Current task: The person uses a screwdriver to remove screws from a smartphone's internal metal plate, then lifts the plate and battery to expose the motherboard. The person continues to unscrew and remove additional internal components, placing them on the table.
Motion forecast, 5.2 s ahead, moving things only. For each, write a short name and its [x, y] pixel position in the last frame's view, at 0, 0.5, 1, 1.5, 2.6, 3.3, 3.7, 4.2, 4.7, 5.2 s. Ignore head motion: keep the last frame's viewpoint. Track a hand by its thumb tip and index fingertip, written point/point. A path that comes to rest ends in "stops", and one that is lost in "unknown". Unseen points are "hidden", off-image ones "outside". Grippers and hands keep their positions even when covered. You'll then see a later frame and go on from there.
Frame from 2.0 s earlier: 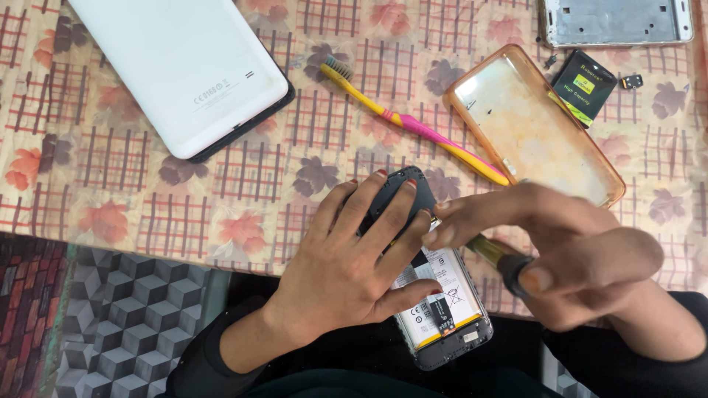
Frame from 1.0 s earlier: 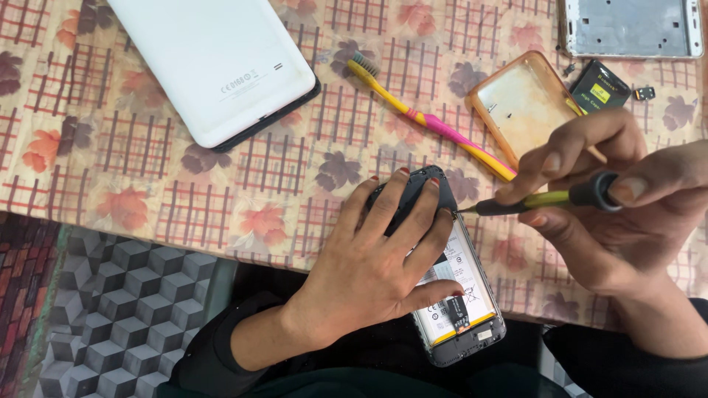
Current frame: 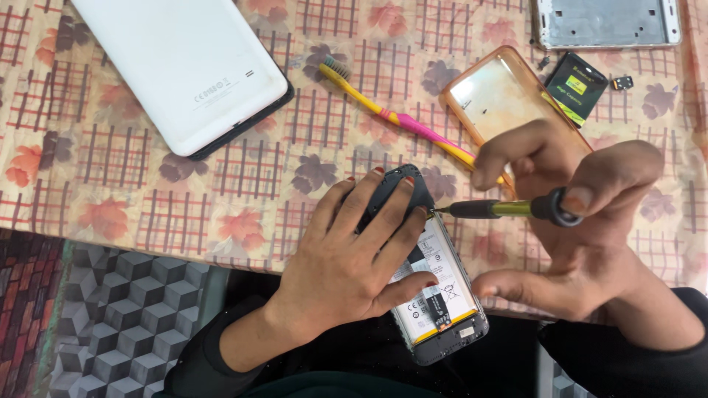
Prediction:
black and green screwdriver: [507, 209] [512, 197] [463, 170] [447, 192] hidden hidden [447, 207] [454, 199] [547, 146] [565, 96]
black motherboard cover plate: [398, 196] [398, 196] [398, 196] [398, 196] [398, 196] [413, 209] [414, 202] [413, 204] [426, 211] [419, 209]
clear orange phone case: [514, 113] [514, 113] [514, 113] [514, 113] [514, 113] [514, 113] [514, 113] [514, 113] [514, 113] [528, 141]
left hand: [435, 280]/[413, 211] [435, 279]/[411, 213] [437, 277]/[411, 209] [439, 278]/[406, 212] [435, 273]/[404, 213] [418, 250]/[416, 201] [415, 253]/[421, 204] [402, 241]/[421, 208] [415, 230]/[458, 186] [362, 238]/[456, 198]
right hand: [484, 238]/[573, 185] [500, 202]/[579, 172] [460, 215]/[450, 200] [464, 224]/[449, 203] [456, 223]/[440, 202] [465, 225]/[453, 205] [468, 222]/[464, 209] [462, 235]/[457, 213] [515, 151]/[521, 136] [537, 107]/[524, 95]

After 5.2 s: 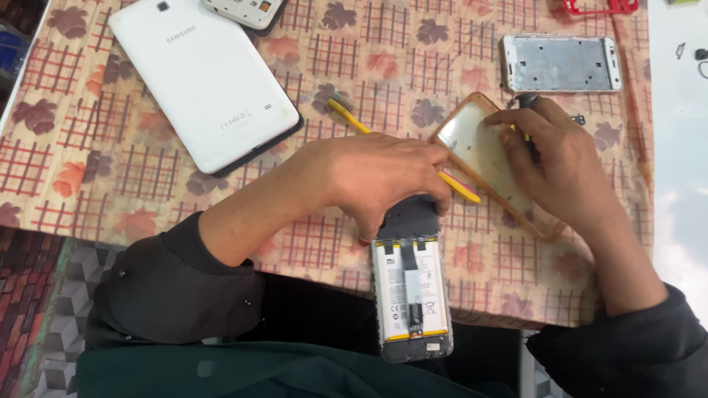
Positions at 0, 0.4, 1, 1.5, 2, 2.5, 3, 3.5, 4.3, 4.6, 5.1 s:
black and green screwdriver: [530, 127] [518, 75] [453, 188] [451, 189] [446, 198] [426, 194] [432, 199] [430, 199] [442, 207] [438, 204] [435, 199]
opened smartphone: [409, 276] [425, 246] [432, 247] stops
black motherboard cover plate: [407, 219] [412, 188] stops
white Mi phone battery: [410, 290] [427, 256] [432, 258] stops
clear orange phone case: [500, 164] [499, 136] [507, 142] stops
left hand: [357, 245]/[440, 211] [371, 223]/[440, 181] [372, 218]/[434, 185] [371, 212]/[445, 172] [372, 215]/[447, 172] [370, 220]/[433, 184] [370, 218]/[444, 177] [370, 218]/[416, 187] [370, 218]/[430, 179] [392, 206]/[419, 181] [391, 206]/[435, 171]
right hand: [507, 135]/[497, 125] [526, 113]/[492, 87] [465, 182]/[504, 158] [453, 191]/[499, 171] [451, 199]/[495, 182] [412, 217]/[457, 180] [407, 221]/[457, 181] [409, 222]/[453, 184] [430, 216]/[485, 176] [433, 219]/[485, 174] [429, 226]/[477, 178]

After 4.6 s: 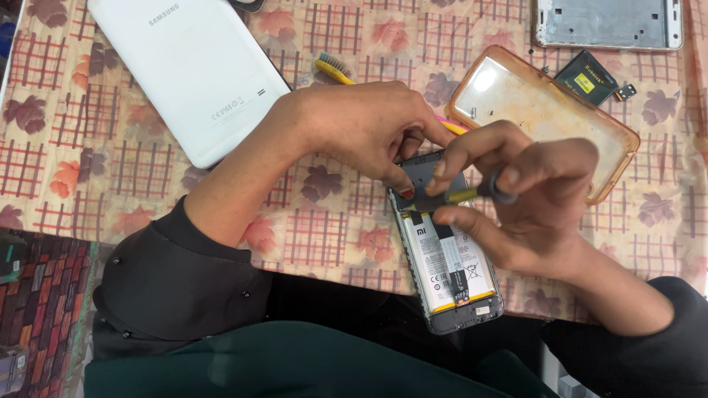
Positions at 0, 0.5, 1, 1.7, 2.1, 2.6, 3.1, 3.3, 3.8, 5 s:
black and green screwdriver: [454, 197] [451, 190] [452, 202] [481, 177] [603, 45] [585, 54] [586, 73] [574, 80] [576, 99] [497, 136]
black motherboard cover plate: [423, 178] [423, 178] [423, 178] [423, 178] [423, 178] [423, 178] [430, 181] [436, 183] [425, 182] [360, 188]
left hand: [404, 195]/[434, 166] [403, 194]/[453, 154] [404, 195]/[460, 151] [403, 194]/[463, 150] [437, 150]/[445, 138] [426, 186]/[457, 141] [381, 204]/[447, 145] [394, 201]/[465, 149] [450, 161]/[440, 148] [421, 147]/[422, 133]
right hand: [448, 213]/[511, 163] [444, 220]/[500, 168] [445, 219]/[496, 181] [472, 192]/[549, 145] [579, 66]/[615, 36] [566, 64]/[574, 55] [549, 81]/[572, 59] [534, 93]/[564, 64] [521, 111]/[560, 83] [484, 156]/[510, 127]

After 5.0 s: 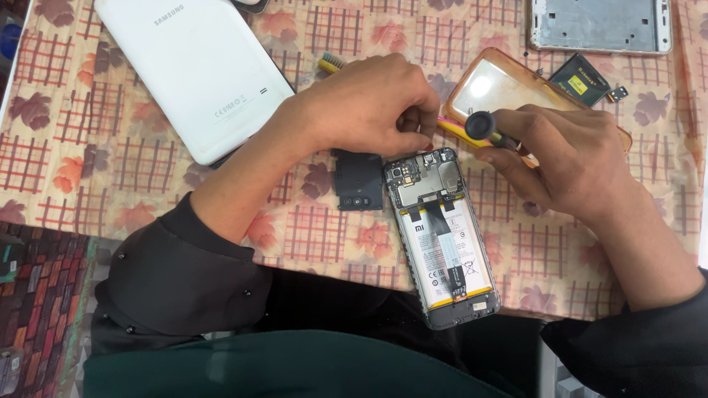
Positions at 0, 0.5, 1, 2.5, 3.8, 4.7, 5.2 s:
black and green screwdriver: [493, 135] [492, 136] [512, 129] [505, 123] [484, 152] [460, 179] [472, 152]
left hand: [419, 146]/[420, 133] [418, 149]/[417, 146] [434, 142]/[428, 136] [435, 169]/[427, 142] [401, 206]/[437, 148] [397, 202]/[452, 146] [396, 198]/[454, 135]
right hand: [481, 154]/[505, 126] [483, 152]/[505, 125] [492, 147]/[497, 133] [495, 129]/[498, 110] [471, 171]/[460, 152] [466, 199]/[453, 180] [463, 172]/[458, 144]

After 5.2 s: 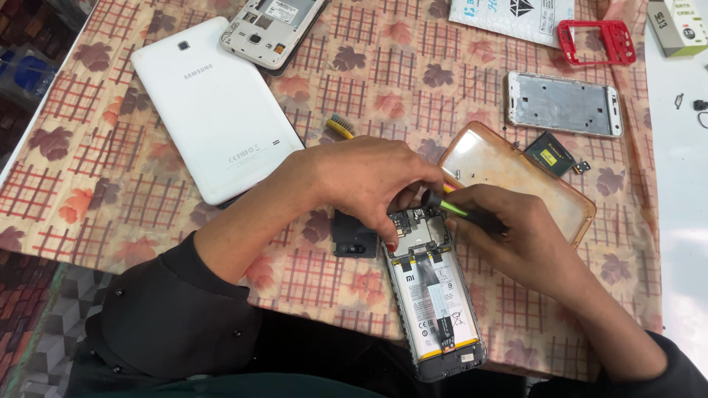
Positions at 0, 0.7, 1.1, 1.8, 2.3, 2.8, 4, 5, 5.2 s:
black and green screwdriver: [459, 211] [504, 187] [518, 167] [507, 170] [504, 171] [508, 172] [534, 161] [488, 197] [490, 195]
phone motherboard: [418, 230] [418, 230] [418, 230] [418, 230] [416, 232] [418, 231] [410, 181] [359, 152] [359, 152]
left hand: [388, 250]/[443, 195] [388, 245]/[417, 203] [455, 248]/[452, 226] outside [403, 245]/[407, 208] [380, 260]/[432, 193] [415, 172]/[413, 160] [386, 273]/[398, 239] [384, 282]/[397, 247]
right hand: [451, 229]/[446, 203] [515, 180]/[493, 179] [517, 165]/[500, 165] [532, 160]/[512, 158] [522, 168]/[505, 166] [524, 166]/[507, 167] [569, 148]/[542, 162] [498, 191]/[483, 193] [501, 185]/[486, 190]

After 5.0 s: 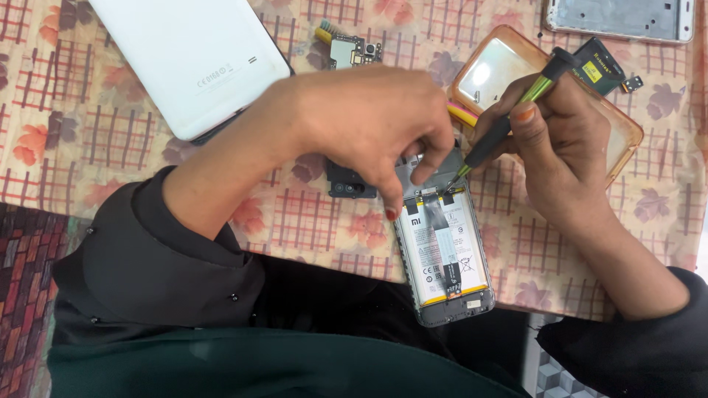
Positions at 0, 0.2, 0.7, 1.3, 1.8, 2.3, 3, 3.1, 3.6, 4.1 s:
left hand: [389, 210]/[402, 172] [387, 219]/[402, 182] [384, 217]/[381, 182] [392, 231]/[412, 193] [389, 223]/[401, 188] [400, 222]/[427, 183] [389, 221]/[430, 182] [389, 221]/[429, 183] [389, 224]/[430, 183] [391, 230]/[428, 190]
right hand: [526, 109]/[505, 115] [530, 102]/[509, 111] [529, 91]/[506, 100] [556, 75]/[518, 104] [529, 97]/[507, 98] [533, 94]/[501, 108] [534, 98]/[517, 107] [531, 102]/[516, 109] [527, 101]/[510, 106] [533, 90]/[505, 104]

